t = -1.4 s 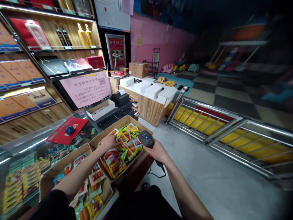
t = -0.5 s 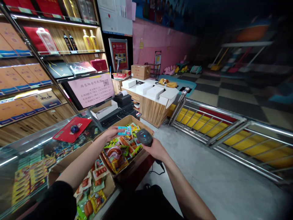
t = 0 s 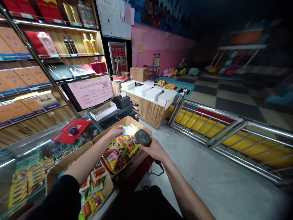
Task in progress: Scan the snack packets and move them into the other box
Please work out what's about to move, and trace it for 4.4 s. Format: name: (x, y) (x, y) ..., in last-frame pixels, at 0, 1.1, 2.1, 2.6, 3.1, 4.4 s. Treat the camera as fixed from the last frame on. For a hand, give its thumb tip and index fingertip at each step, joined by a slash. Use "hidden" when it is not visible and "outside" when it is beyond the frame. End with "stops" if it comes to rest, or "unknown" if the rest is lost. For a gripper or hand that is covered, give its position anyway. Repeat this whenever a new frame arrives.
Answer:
black barcode scanner: (144, 138) (130, 135) (151, 133) (153, 135) (149, 134) (141, 135)
blue snack packet: (128, 130) (75, 164) hidden hidden hidden hidden
yellow snack packet: hidden hidden (132, 128) (132, 127) (132, 125) (116, 131)
left hand: (129, 131)/(126, 129) (75, 157)/(74, 159) (130, 131)/(129, 129) unknown
right hand: (141, 144)/(141, 141) (128, 142)/(130, 142) (147, 138)/(148, 137) (149, 140)/(150, 138) (146, 140)/(146, 138) (137, 141)/(139, 140)

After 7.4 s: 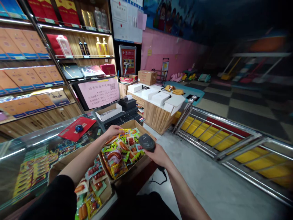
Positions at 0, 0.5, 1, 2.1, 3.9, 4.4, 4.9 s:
black barcode scanner: (147, 143) (133, 141) hidden (159, 143) (132, 141) (131, 139) (145, 134)
yellow snack packet: (125, 131) (67, 171) (67, 171) hidden hidden hidden hidden
left hand: (126, 132)/(123, 131) (81, 152)/(78, 153) (91, 146)/(89, 148) (129, 135)/(134, 129) (101, 143)/(96, 143) (75, 163)/(71, 166) (124, 136)/(124, 135)
right hand: (144, 150)/(144, 146) (130, 148)/(132, 147) unknown

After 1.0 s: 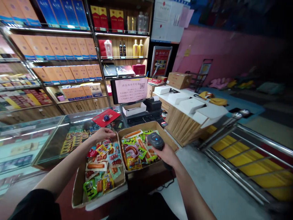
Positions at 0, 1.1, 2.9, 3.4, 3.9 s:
black barcode scanner: hidden (182, 153) (153, 141) (152, 140) (168, 139)
left hand: (117, 135)/(114, 136) (149, 135)/(154, 130) (124, 134)/(120, 133) (104, 144)/(100, 145) (145, 135)/(144, 133)

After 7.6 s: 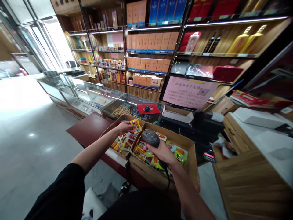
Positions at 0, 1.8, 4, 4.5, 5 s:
black barcode scanner: (151, 139) hidden hidden (197, 159) (196, 157)
long orange sausage packet: hidden (173, 132) (130, 134) stops
left hand: (137, 127)/(135, 125) (171, 138)/(170, 137) (159, 130)/(158, 130) (164, 145)/(166, 140) (164, 146)/(164, 139)

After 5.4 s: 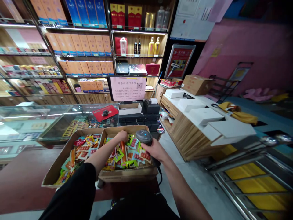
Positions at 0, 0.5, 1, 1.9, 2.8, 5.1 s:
black barcode scanner: (144, 137) (141, 137) (138, 135) (135, 135) (145, 137) (143, 135)
left hand: (127, 141)/(127, 135) (124, 125)/(121, 124) (123, 122)/(121, 122) (77, 141)/(76, 142) (123, 136)/(121, 134) (118, 133)/(116, 131)
right hand: (141, 144)/(143, 146) (136, 143)/(138, 143) (134, 142)/(135, 140) (129, 142)/(134, 144) (139, 142)/(142, 144) (137, 141)/(140, 143)

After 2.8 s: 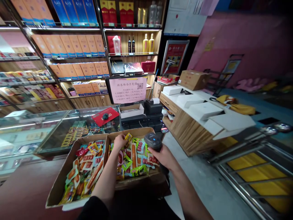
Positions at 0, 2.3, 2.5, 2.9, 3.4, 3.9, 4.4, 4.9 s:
black barcode scanner: (153, 142) (152, 141) (157, 141) (158, 144) (153, 144) (151, 145) (146, 145) (138, 143)
green snack packet: hidden hidden hidden hidden (133, 135) (134, 131) (125, 132) hidden
left hand: (128, 141)/(126, 139) (123, 138)/(121, 137) (135, 140)/(134, 139) (138, 145)/(134, 139) (133, 135)/(130, 133) (131, 132)/(130, 130) (122, 133)/(121, 132) (77, 148)/(76, 148)
right hand: (148, 148)/(151, 150) (146, 147)/(149, 149) (152, 147)/(153, 148) (153, 149)/(154, 146) (149, 150)/(150, 147) (147, 153)/(147, 150) (142, 152)/(145, 154) (134, 151)/(139, 154)

